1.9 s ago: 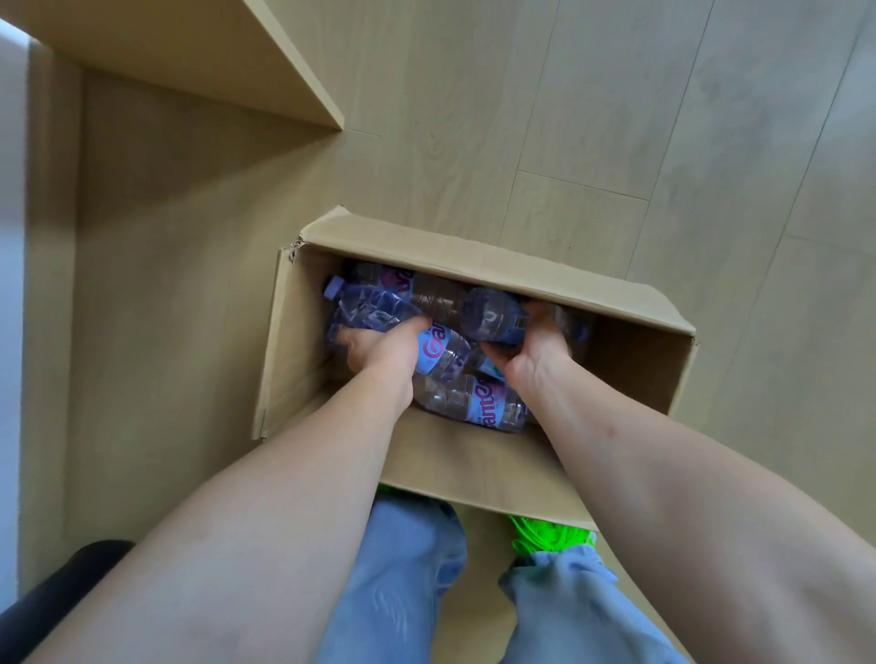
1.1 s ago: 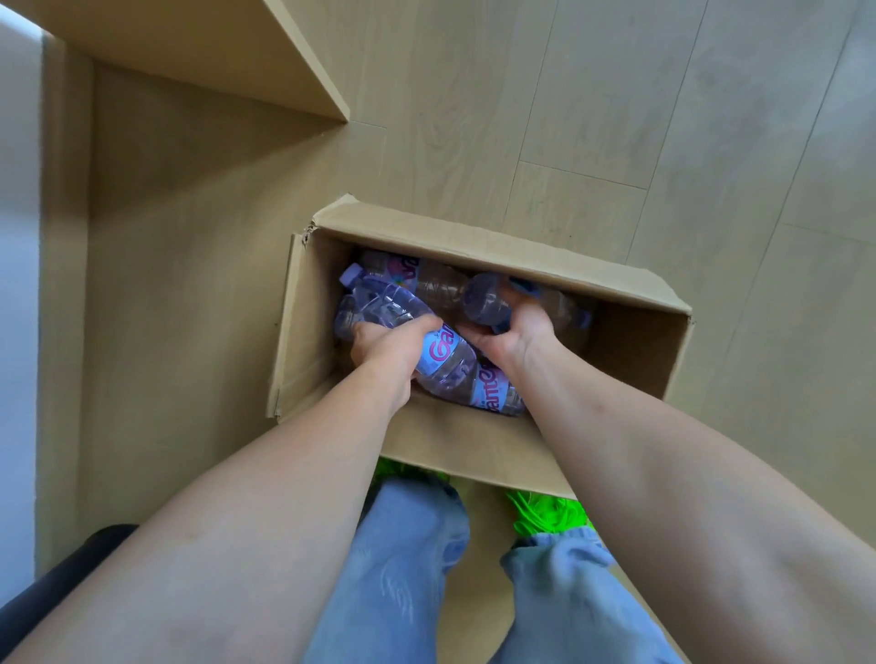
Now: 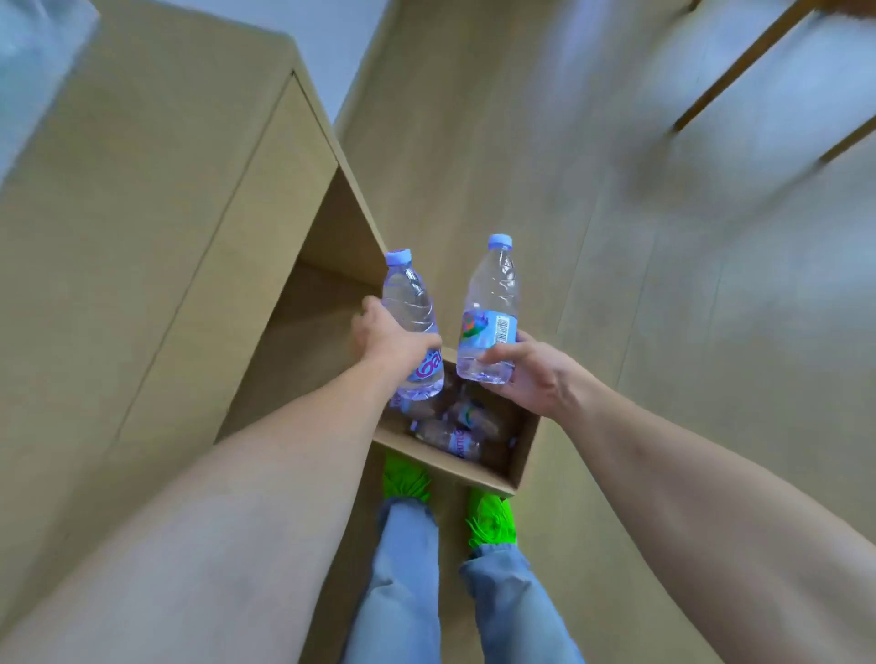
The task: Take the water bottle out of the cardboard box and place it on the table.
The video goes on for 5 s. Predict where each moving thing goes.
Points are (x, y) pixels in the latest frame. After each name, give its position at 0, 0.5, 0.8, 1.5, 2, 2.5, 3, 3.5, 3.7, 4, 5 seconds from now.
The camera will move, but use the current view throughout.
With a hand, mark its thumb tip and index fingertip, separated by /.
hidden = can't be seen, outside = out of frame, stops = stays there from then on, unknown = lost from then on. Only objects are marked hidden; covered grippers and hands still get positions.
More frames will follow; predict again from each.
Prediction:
clear water bottle with purple cap: (412, 326) outside hidden hidden hidden outside outside outside outside outside outside
clear water bottle with purple cap: (490, 311) hidden hidden hidden hidden outside outside outside outside outside outside
left hand: (445, 339)/(391, 314) outside unknown

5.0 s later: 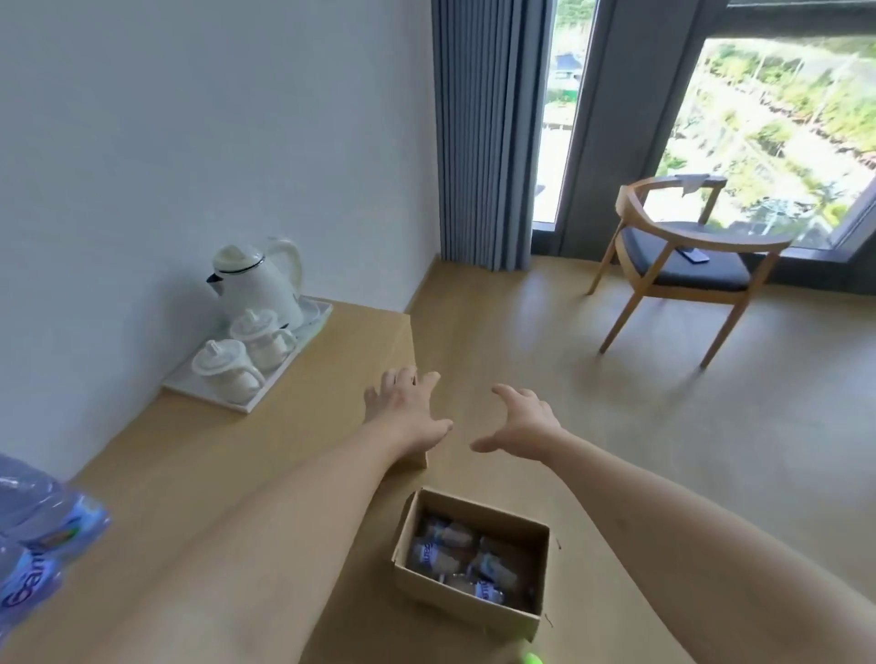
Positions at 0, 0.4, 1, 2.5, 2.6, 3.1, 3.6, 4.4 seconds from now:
clear water bottle with purple cap: (435, 557) (435, 557) (435, 557) (450, 557) (451, 548) (464, 463) (415, 347) outside
clear water bottle with purple cap: (495, 570) (495, 570) (495, 570) (499, 575) (500, 575) (506, 477) (474, 367) (147, 519)
left hand: (453, 421)/(435, 372) (506, 458)/(483, 427) (473, 537)/(456, 522) (451, 557)/(457, 546) (450, 553)/(455, 537) (472, 469)/(464, 445) (434, 350)/(414, 323) outside
right hand: (467, 445)/(493, 385) (529, 480)/(544, 441) (496, 565)/(519, 552) (485, 572)/(500, 578) (487, 571)/(502, 578) (490, 468)/(505, 481) (456, 361)/(474, 371) (97, 580)/(148, 515)

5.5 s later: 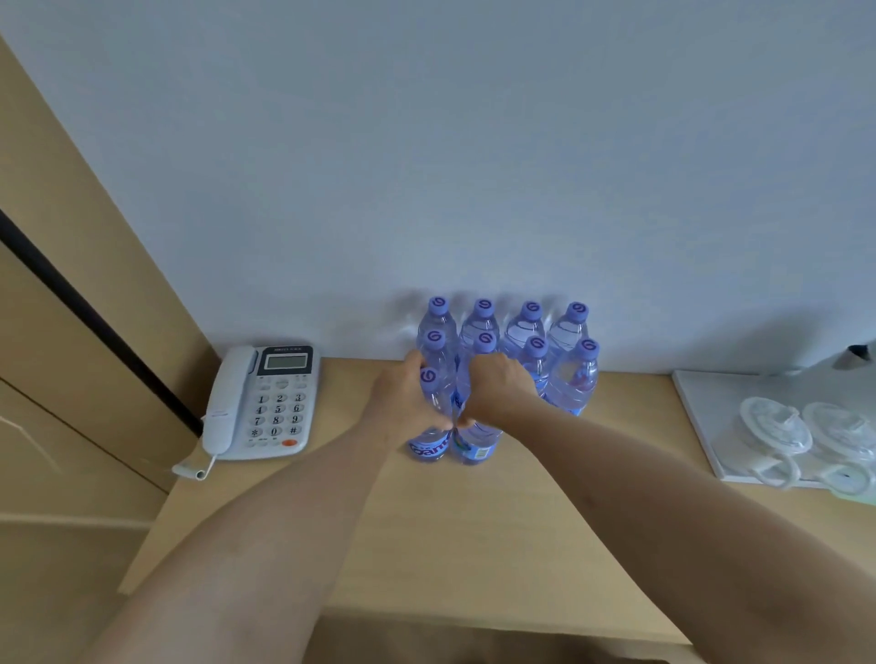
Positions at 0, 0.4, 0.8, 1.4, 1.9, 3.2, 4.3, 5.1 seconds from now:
left hand: (455, 427)/(428, 382) (451, 432)/(428, 379) (455, 407)/(441, 344) (749, 557)/(740, 454) outside outside outside outside
right hand: (461, 428)/(477, 393) (461, 422)/(473, 379) (490, 421)/(508, 372) (750, 619)/(828, 542) outside outside outside outside

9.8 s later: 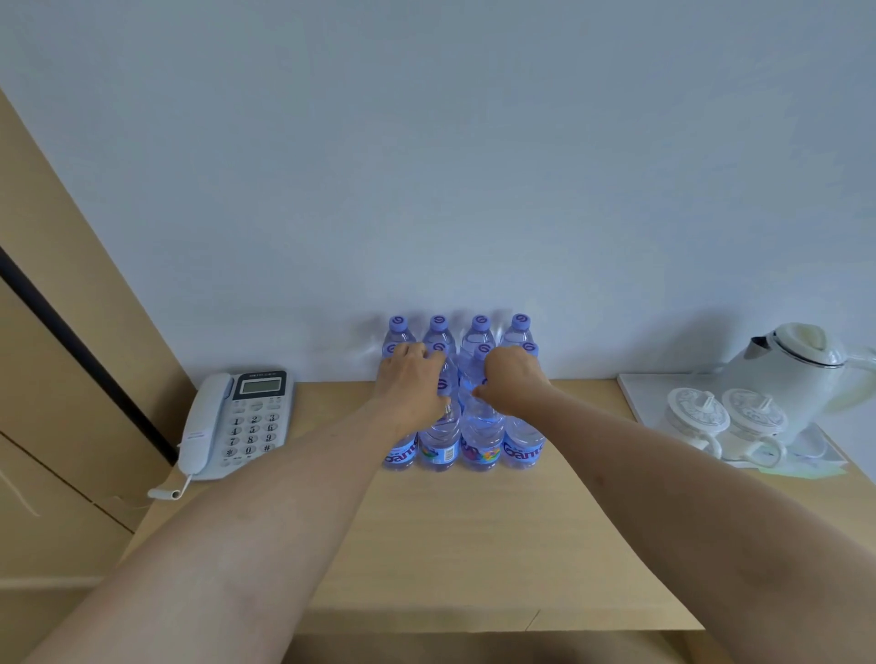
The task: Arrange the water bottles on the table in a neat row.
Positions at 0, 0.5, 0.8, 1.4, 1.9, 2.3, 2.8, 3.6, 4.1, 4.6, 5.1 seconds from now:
clear water bottle with purple cap: (400, 441) (400, 441) (400, 441) (400, 441) (400, 441) (400, 441) (400, 441) (400, 441) (400, 441) (386, 425) (388, 425)
left hand: (446, 392)/(439, 360) (449, 388)/(438, 361) (448, 389)/(437, 363) (441, 389)/(433, 363) (420, 381)/(409, 355) (399, 381)/(395, 358) (376, 390)/(375, 369) (384, 384)/(381, 360) (384, 384)/(382, 355) (352, 372)/(352, 352) (347, 369)/(347, 348)
right hand: (478, 389)/(498, 384) (484, 391)/(498, 387) (489, 389)/(498, 384) (474, 396)/(477, 374) (445, 400)/(439, 367) (430, 396)/(449, 388) (451, 389)/(436, 384) (443, 390)/(444, 390) (448, 381)/(437, 378) (384, 393)/(392, 390) (376, 395)/(391, 383)

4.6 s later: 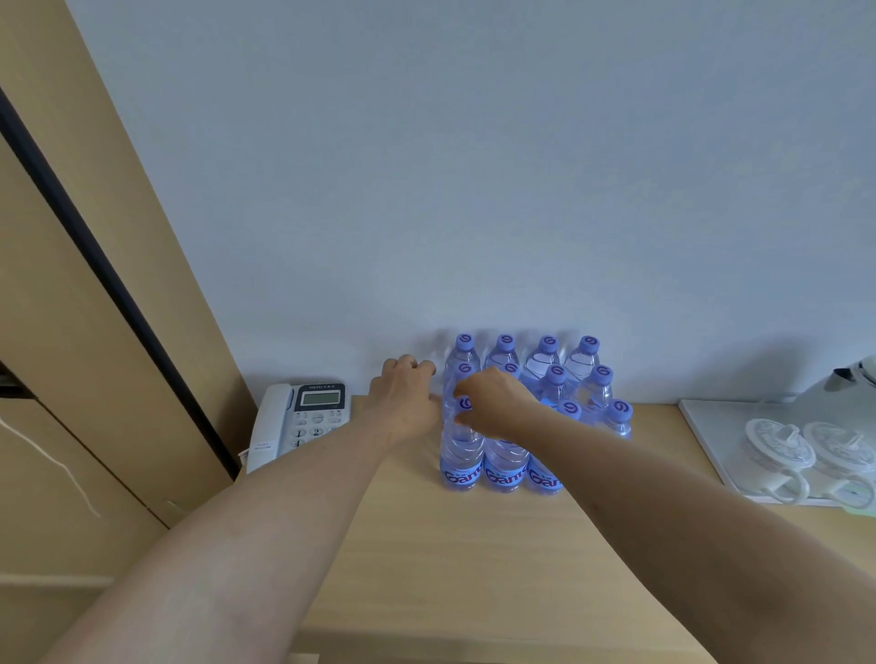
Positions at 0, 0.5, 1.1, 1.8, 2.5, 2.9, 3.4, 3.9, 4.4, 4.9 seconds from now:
clear water bottle with purple cap: (461, 382) (461, 382) (456, 399) (458, 401) (454, 401) (457, 401) (464, 391) stops
left hand: (430, 391)/(428, 370) (424, 388)/(422, 366) (410, 364)/(405, 343) (417, 360)/(413, 341) (412, 364)/(410, 345) (415, 365)/(412, 346) (427, 360)/(426, 342) (451, 361)/(447, 345) (447, 365)/(447, 346) (448, 357)/(454, 334)
right hand: (463, 414)/(471, 411) (454, 416)/(467, 403) (455, 372)/(470, 371) (454, 377)/(470, 370) (461, 374)/(468, 365) (473, 370)/(465, 371) (476, 348)/(487, 351) (514, 373)/(519, 368) (498, 377)/(518, 364) (500, 362)/(523, 366)

